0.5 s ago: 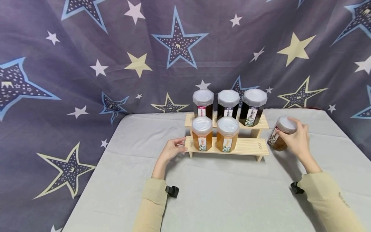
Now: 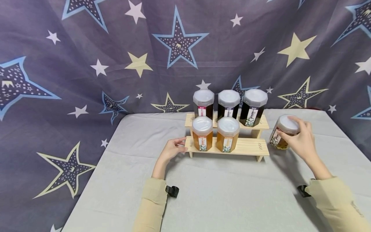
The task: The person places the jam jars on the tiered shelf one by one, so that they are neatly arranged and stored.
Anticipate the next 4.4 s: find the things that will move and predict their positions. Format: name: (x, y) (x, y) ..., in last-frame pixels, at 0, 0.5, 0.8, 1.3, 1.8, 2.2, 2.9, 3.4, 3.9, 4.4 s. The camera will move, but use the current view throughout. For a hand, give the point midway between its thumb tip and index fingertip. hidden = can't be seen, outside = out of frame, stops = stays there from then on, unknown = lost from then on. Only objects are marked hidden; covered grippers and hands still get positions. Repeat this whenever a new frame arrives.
amber jam jar with white lid: (284, 133) (285, 132) (284, 133) (274, 135) (262, 136) (256, 137) (252, 137) stops
right hand: (279, 125) (280, 125) (279, 126) (269, 129) (257, 130) (251, 131) (246, 132) stops

